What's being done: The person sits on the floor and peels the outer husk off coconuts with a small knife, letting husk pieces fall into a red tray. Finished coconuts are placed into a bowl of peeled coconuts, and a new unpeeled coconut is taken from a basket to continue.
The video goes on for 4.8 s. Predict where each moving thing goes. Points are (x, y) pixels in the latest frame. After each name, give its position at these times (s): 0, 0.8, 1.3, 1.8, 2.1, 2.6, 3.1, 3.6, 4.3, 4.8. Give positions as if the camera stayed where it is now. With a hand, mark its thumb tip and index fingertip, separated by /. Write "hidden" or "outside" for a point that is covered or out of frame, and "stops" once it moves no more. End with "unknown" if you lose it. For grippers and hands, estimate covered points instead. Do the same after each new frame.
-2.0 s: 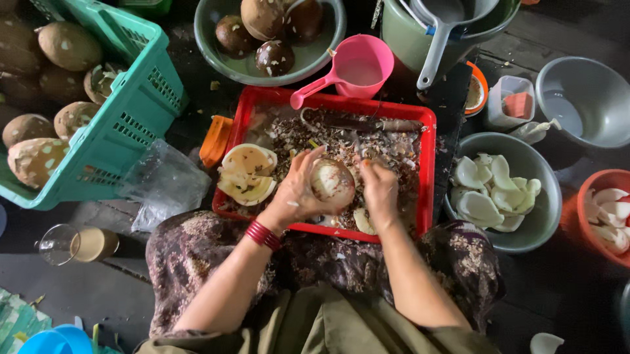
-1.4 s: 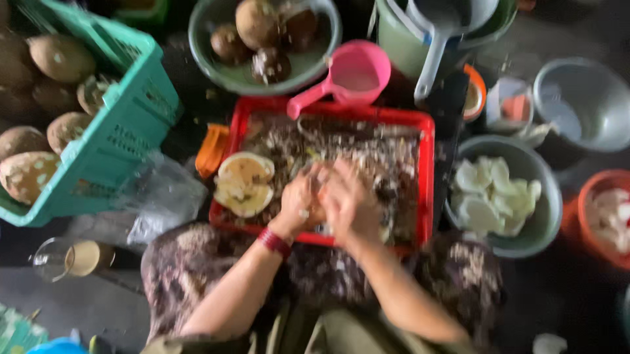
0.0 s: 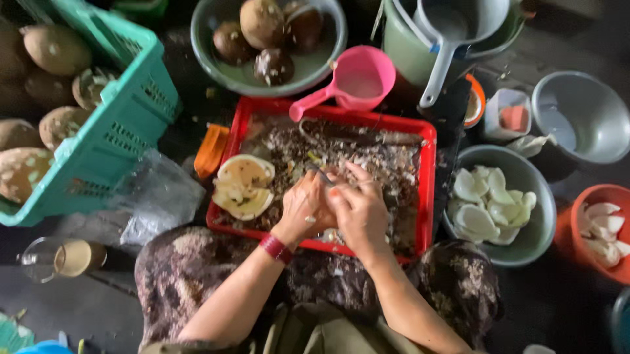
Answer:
partly peeled coconut: (329, 194) (338, 201) (337, 196) (342, 200) (330, 194) (336, 193) (335, 195) (325, 199) (327, 193) (333, 197)
small peeling knife: (321, 175) (352, 164) (342, 160) (354, 161) (349, 161) (339, 160) (335, 162) (327, 169) (326, 160) (342, 162)
left hand: (348, 211)/(333, 169) (343, 215)/(342, 176) (340, 219)/(334, 171) (344, 215)/(341, 169) (346, 210)/(332, 169) (341, 223)/(333, 173) (343, 219)/(334, 169) (343, 217)/(332, 167) (346, 217)/(330, 168) (339, 223)/(339, 173)
right hand: (345, 185)/(346, 180) (360, 167)/(351, 174) (350, 172)/(342, 175) (357, 171)/(348, 177) (348, 186)/(342, 180) (342, 172)/(334, 176) (342, 176)/(337, 180) (339, 179)/(339, 169) (342, 173)/(336, 171) (356, 170)/(341, 172)

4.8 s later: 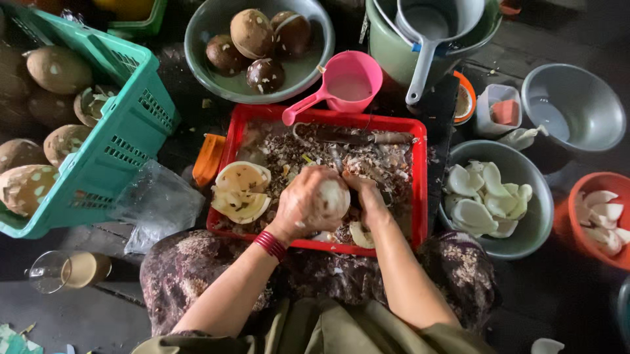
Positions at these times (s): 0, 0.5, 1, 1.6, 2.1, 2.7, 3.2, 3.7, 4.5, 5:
small peeling knife: (338, 163) (337, 156) (332, 156) (360, 155) (343, 154) (323, 151) (346, 171) (335, 150) (344, 157) (349, 160)
left hand: (337, 223)/(334, 174) (341, 212)/(329, 170) (339, 215)/(328, 171) (345, 218)/(333, 166) (339, 213)/(330, 168) (340, 219)/(327, 170) (336, 221)/(320, 167) (338, 215)/(324, 170) (342, 204)/(328, 170) (341, 223)/(314, 174)
right hand: (351, 171)/(338, 174) (341, 171)/(334, 172) (339, 171)/(332, 171) (356, 175)/(348, 178) (339, 182)/(335, 180) (332, 174)/(327, 177) (353, 183)/(343, 191) (337, 175)/(331, 169) (335, 174)/(335, 170) (358, 176)/(349, 178)

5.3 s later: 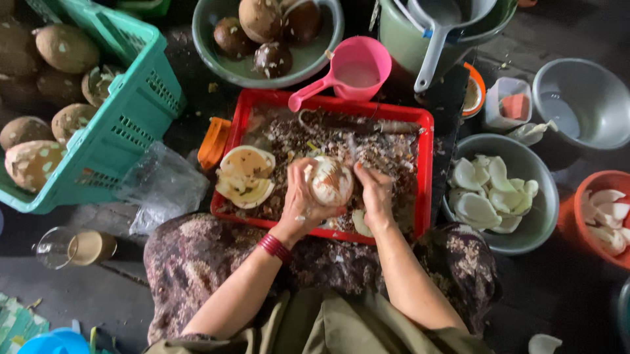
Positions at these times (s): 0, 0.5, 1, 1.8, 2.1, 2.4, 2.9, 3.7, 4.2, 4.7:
small peeling knife: (351, 150) (339, 156) (342, 154) (351, 156) (334, 168) (350, 155) (343, 155) (353, 151) (363, 150) (309, 174)
left hand: (343, 210)/(312, 158) (347, 195)/(334, 159) (346, 201)/(332, 160) (344, 211)/(335, 162) (343, 195)/(328, 156) (344, 213)/(331, 159) (345, 211)/(331, 160) (345, 212)/(328, 162) (340, 216)/(308, 163) (343, 194)/(328, 155)
right hand: (358, 166)/(352, 167) (347, 169)/(344, 167) (341, 165)/(338, 166) (361, 168)/(351, 171) (348, 178)/(347, 168) (361, 165)/(350, 164) (341, 163)/(337, 161) (352, 167)/(346, 169) (366, 168)/(357, 163) (332, 182)/(333, 174)

